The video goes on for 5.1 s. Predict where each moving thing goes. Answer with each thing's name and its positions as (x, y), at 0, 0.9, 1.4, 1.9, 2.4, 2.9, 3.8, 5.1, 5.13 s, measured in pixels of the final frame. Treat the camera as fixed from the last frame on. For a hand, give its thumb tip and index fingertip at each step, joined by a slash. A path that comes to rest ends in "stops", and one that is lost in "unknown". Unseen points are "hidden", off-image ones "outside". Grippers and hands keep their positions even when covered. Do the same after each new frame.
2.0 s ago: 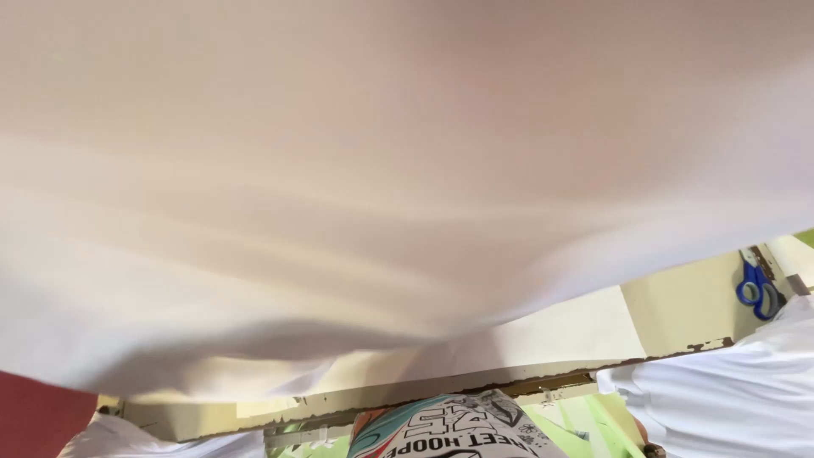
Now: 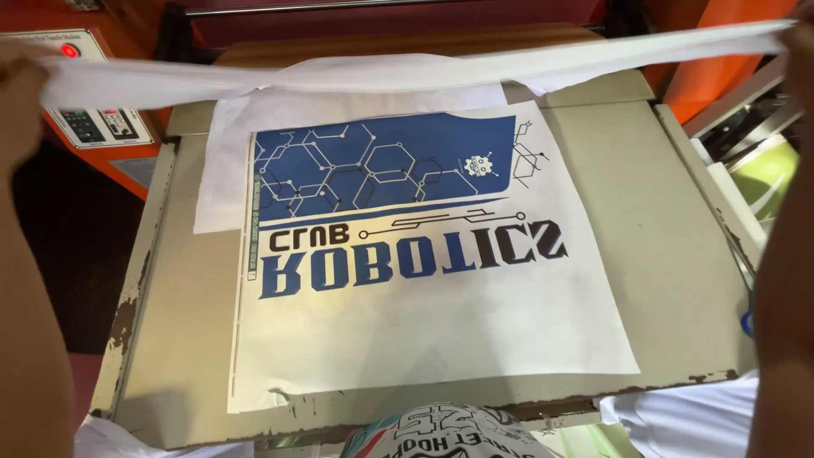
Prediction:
white fabric sheet: (413, 70) (408, 209) (405, 216) (403, 234) (398, 240) (406, 242) (406, 245) (409, 237) (410, 236)
left hand: (50, 60)/(65, 51) (241, 342)/(242, 331) (246, 343)/(243, 347) (234, 367)/(221, 371) (227, 383)/(216, 384) (225, 397)/(222, 404) (228, 409)/(227, 406) (248, 370)/(229, 364) (251, 370)/(231, 363)

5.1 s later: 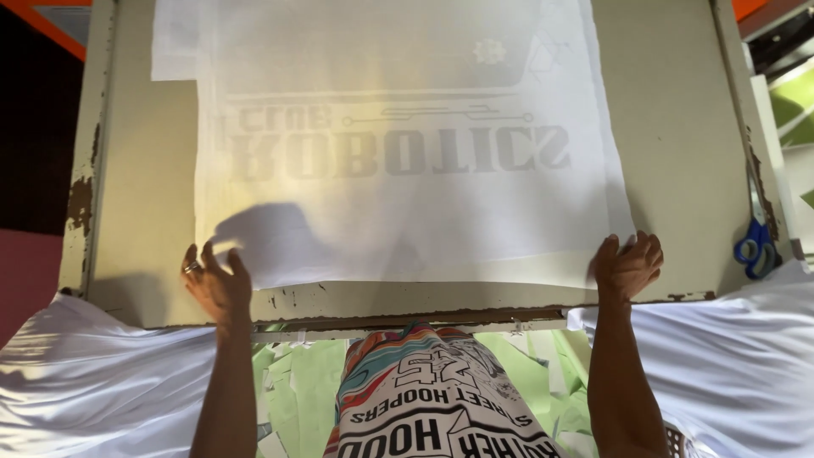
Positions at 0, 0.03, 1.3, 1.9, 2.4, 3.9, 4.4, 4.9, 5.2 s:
left hand: (228, 250)/(207, 243) (231, 251)/(209, 242) (214, 277)/(203, 258) (210, 265)/(189, 258) (197, 278)/(170, 266) (190, 287)/(174, 272) stops
right hand: (616, 244)/(636, 239) (613, 242)/(634, 238) (616, 235)/(637, 239) (625, 237)/(652, 242) (621, 260)/(639, 261) stops

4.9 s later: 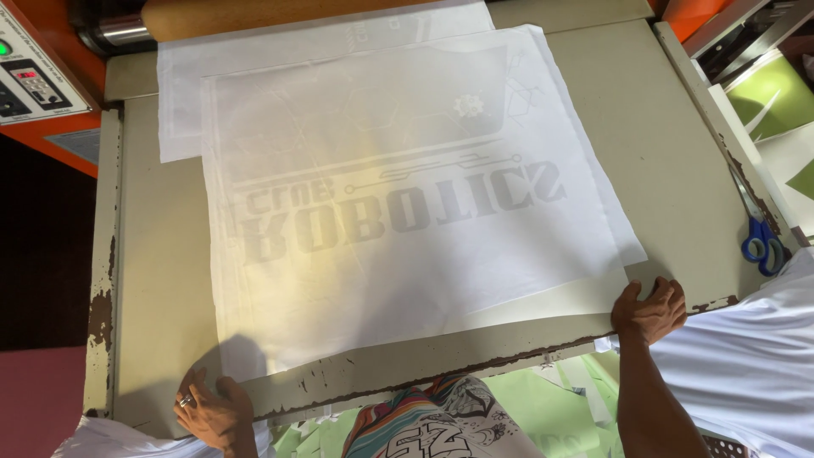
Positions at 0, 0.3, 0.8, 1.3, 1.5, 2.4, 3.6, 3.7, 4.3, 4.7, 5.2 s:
left hand: (219, 385)/(205, 369) (222, 383)/(205, 370) (221, 376)/(205, 368) (219, 384)/(207, 370) (219, 383)/(207, 371) (218, 383)/(206, 369) (218, 384)/(207, 370) (218, 384)/(207, 371) (219, 381)/(207, 370) (218, 383)/(207, 370) (310, 363)/(297, 353)

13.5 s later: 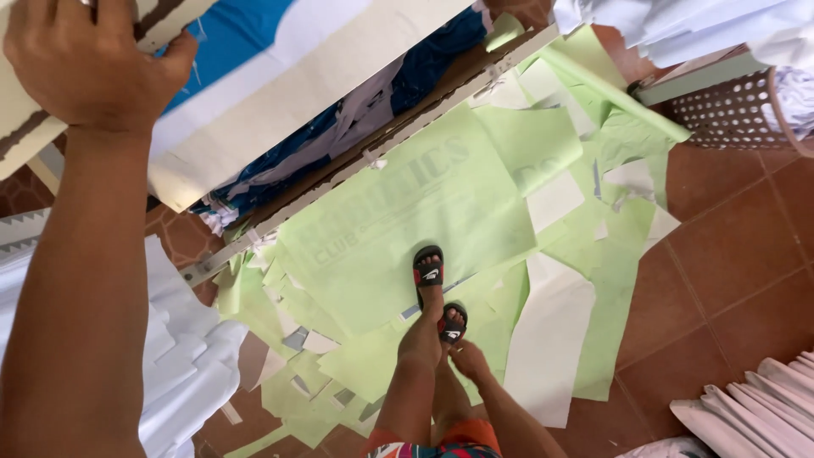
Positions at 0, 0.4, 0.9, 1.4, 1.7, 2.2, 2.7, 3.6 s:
left hand: (156, 1)/outside (159, 6)/outside (150, 33)/outside (136, 25)/outside (114, 6)/outside (119, 17)/outside (153, 38)/outside outside
right hand: (451, 349)/(452, 351) (451, 347)/(451, 353) (511, 305)/(508, 310) (525, 306)/(526, 311) (571, 279)/(565, 283) (576, 251)/(574, 249) (442, 132)/(444, 122) outside

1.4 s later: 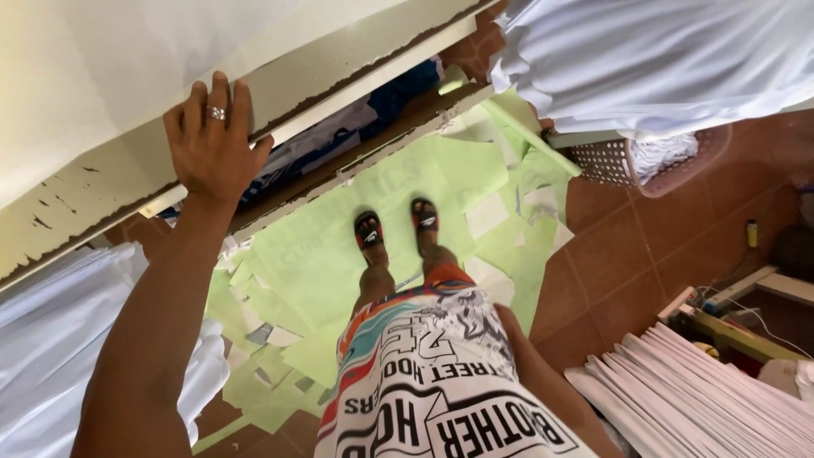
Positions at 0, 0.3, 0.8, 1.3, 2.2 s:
left hand: (259, 131)/(240, 89) (257, 127)/(238, 90) (260, 133)/(231, 94) (263, 136)/(235, 90) (256, 135)/(194, 90)
right hand: (486, 312)/(485, 315) (518, 292)/(514, 294) (524, 274)/(522, 271) (448, 199)/(447, 189) (342, 39)/(331, 12)

